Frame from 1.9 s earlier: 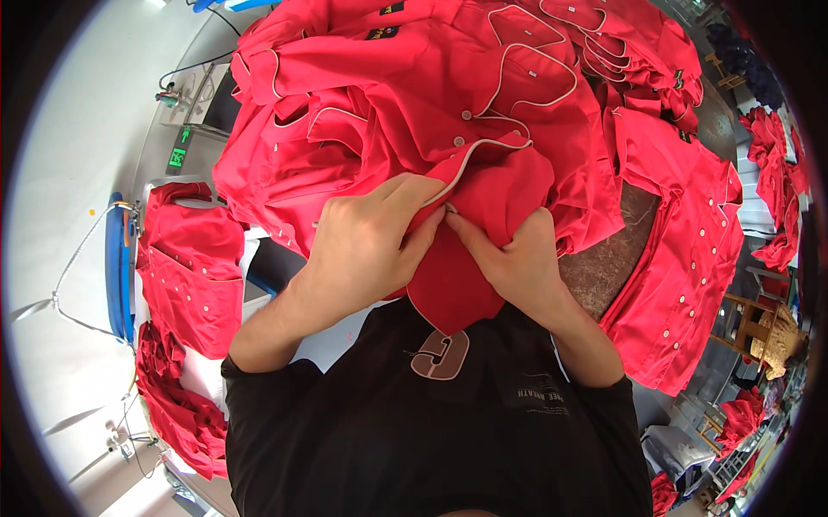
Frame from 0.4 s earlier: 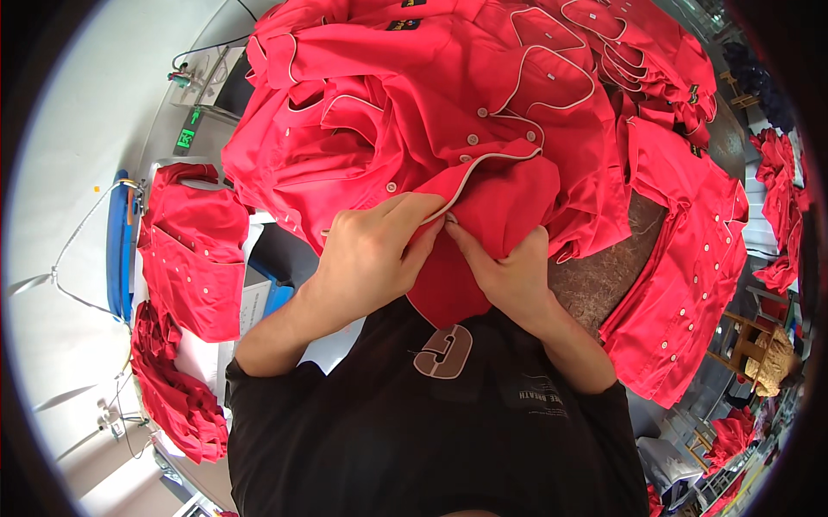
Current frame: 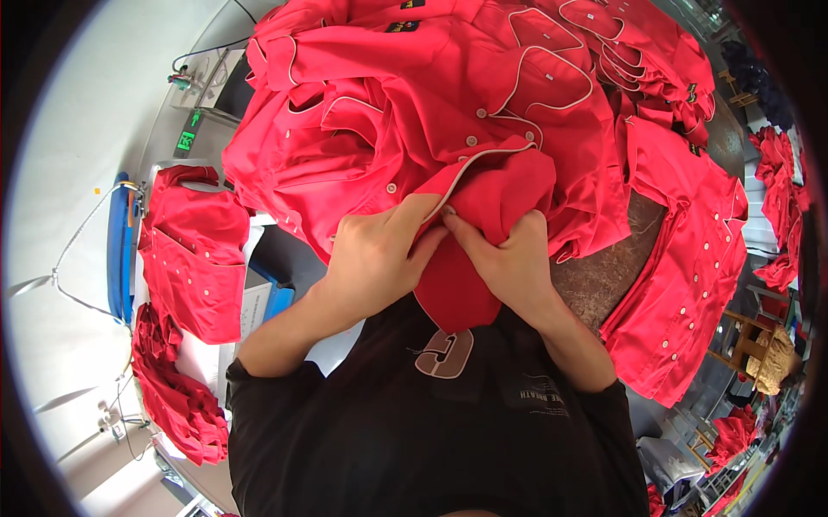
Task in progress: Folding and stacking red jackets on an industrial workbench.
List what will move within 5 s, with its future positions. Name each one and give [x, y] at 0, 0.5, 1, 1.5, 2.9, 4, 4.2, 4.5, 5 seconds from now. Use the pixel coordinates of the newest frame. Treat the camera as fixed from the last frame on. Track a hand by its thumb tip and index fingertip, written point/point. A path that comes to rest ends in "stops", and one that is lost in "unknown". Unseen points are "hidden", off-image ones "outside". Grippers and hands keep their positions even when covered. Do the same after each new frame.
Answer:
red chef jacket with white piping: [453, 162] [457, 158] [459, 153] [458, 136] [482, 185] [568, 114] [664, 154] [600, 49] [514, 195]
left hand: [437, 234]/[437, 204] [446, 225]/[449, 195] [446, 231]/[451, 210] [433, 183]/[435, 159] [410, 220]/[433, 206] unknown
right hand: [455, 224]/[455, 210] [457, 220]/[456, 208] [453, 224]/[457, 215] [455, 171]/[440, 184] [518, 291]/[533, 266] unknown

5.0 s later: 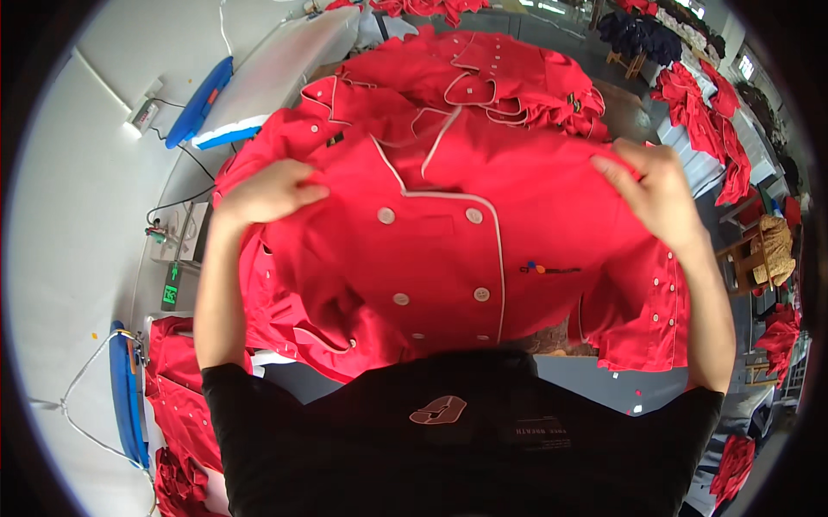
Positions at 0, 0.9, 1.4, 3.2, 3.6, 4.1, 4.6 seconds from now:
red chef jacket with white piping: [446, 265] [475, 235] [494, 247] [713, 374] [664, 209] [656, 215] [670, 201]
left hand: [317, 192]/[311, 186] [442, 227]/[448, 216] [422, 263]/[420, 247] [645, 386]/[661, 393] [589, 160]/[583, 150] [526, 159]/[528, 159] [512, 166]/[511, 170]
right hand: [601, 165]/[622, 167] [572, 171]/[574, 143] [587, 178]/[595, 155] unknown

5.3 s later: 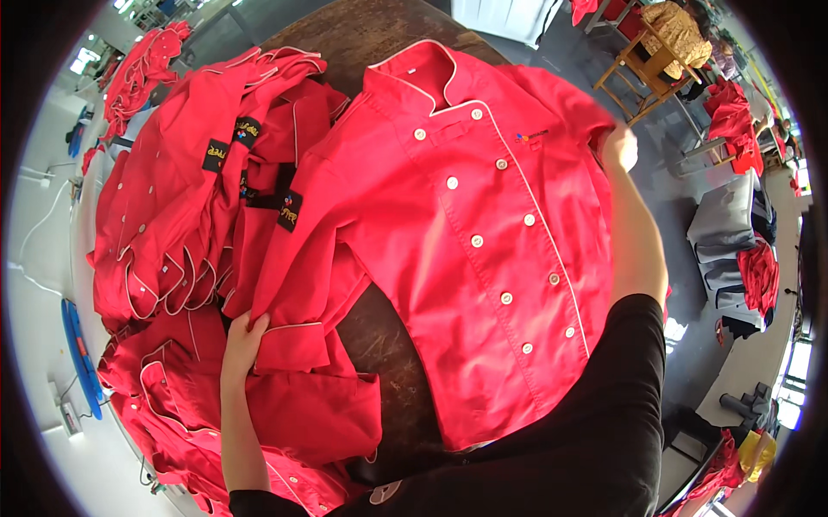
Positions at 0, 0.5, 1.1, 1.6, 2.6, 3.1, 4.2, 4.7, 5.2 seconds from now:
red chef jacket with white piping: [485, 246] [475, 269] [525, 319] [493, 308] [341, 361] stops
red chef jacket with white piping: [272, 439] [272, 439] [272, 439] [272, 439] [272, 439] [272, 439] [251, 458] [253, 462] outside
left hand: [265, 314]/[270, 311] [247, 309]/[249, 307] [481, 428]/[485, 422] [491, 413]/[489, 419] [399, 434]/[408, 430] outside [207, 425]/[203, 420] [205, 443]/[201, 440] outside
right hand: [610, 130]/[611, 126] [611, 201]/[618, 193] [683, 269]/[682, 262] [598, 275]/[605, 251] [414, 109]/[417, 95] [207, 377]/[201, 380] [220, 412]/[218, 393] [214, 413]/[220, 406] [216, 500]/[232, 499]

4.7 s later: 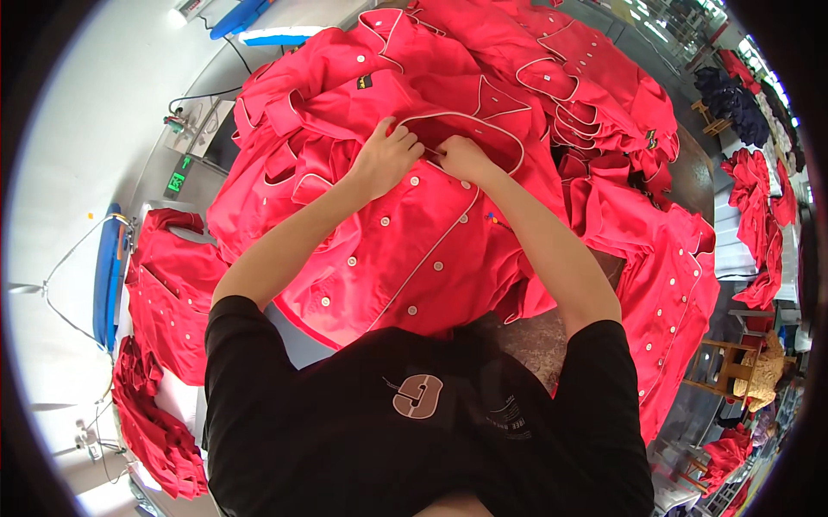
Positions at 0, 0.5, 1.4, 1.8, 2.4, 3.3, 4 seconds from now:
red chef jacket with white piping: [420, 220] [409, 247] [406, 282] [402, 292] [406, 291] [423, 267] [424, 264]
left hand: [411, 158]/[414, 153] [410, 229]/[414, 218] [392, 284]/[411, 280] [394, 289]/[408, 286] [393, 309]/[417, 303] [414, 337]/[415, 318] [415, 315]/[426, 299]
right hand: [436, 161]/[443, 165] [455, 194]/[456, 214] [423, 260]/[429, 264] [426, 277]/[431, 281] [421, 314]/[423, 302] [425, 340]/[415, 331] [440, 320]/[433, 303]

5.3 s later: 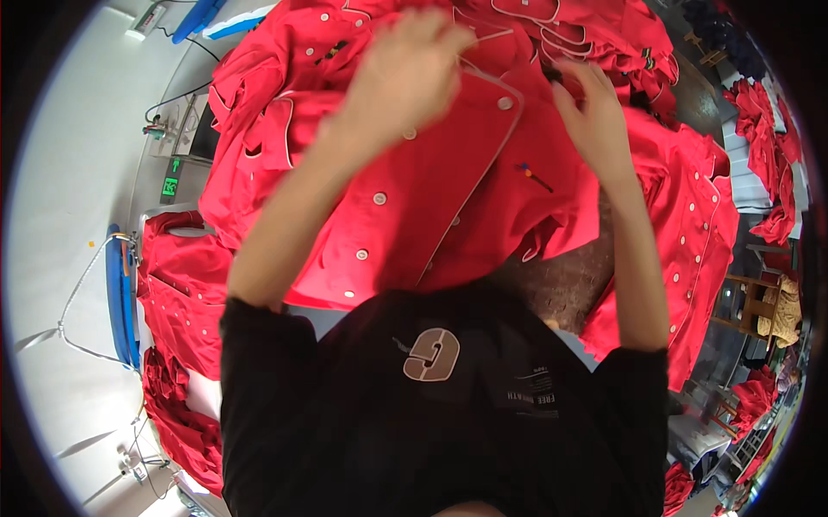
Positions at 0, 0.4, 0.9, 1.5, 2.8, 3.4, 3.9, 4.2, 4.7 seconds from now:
red chef jacket with white piping: [440, 181] [447, 198] [447, 188] [441, 183] [469, 180] [471, 176] [463, 165] [466, 173] [467, 183]
left hand: [441, 66]/[449, 54] [459, 182]/[454, 153] [448, 157]/[439, 146] [429, 144]/[428, 140] [449, 273]/[454, 277] [492, 118]/[480, 93] [448, 101]/[448, 93] [456, 129]/[460, 115] [455, 147]/[457, 137]
right hand: [552, 93]/[546, 85] [506, 195]/[518, 186] [492, 181]/[486, 187] [539, 196]/[536, 201] [546, 106]/[546, 107] [507, 113]/[502, 111] [492, 123]/[498, 108] [489, 138]/[494, 119] [474, 162]/[476, 140]

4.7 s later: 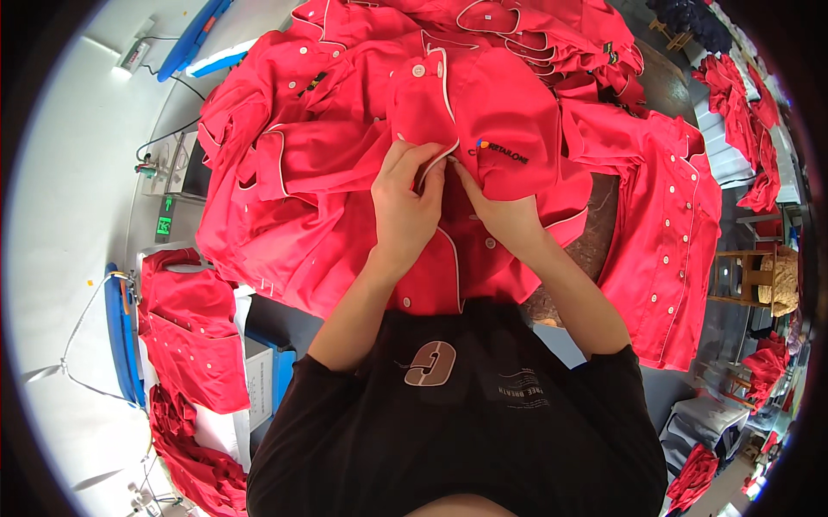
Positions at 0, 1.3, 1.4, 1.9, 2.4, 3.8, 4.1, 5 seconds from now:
red chef jacket with white piping: [453, 194] [451, 193] [447, 195] [449, 197] [445, 206] [426, 183] [445, 189] [447, 190]
left hand: [438, 161]/[439, 151] [456, 180]/[467, 167] [458, 180]/[466, 169] [442, 184]/[433, 164] [436, 152]/[435, 128] [501, 301]/[534, 277] [518, 325]/[552, 319] [517, 288]/[552, 259]
right hand: [458, 174]/[457, 153] [476, 160]/[480, 160] [475, 166]/[480, 163] [463, 179]/[469, 170] [456, 218]/[463, 215] [492, 103]/[488, 104] [497, 98]/[490, 97] [501, 99]/[499, 102]

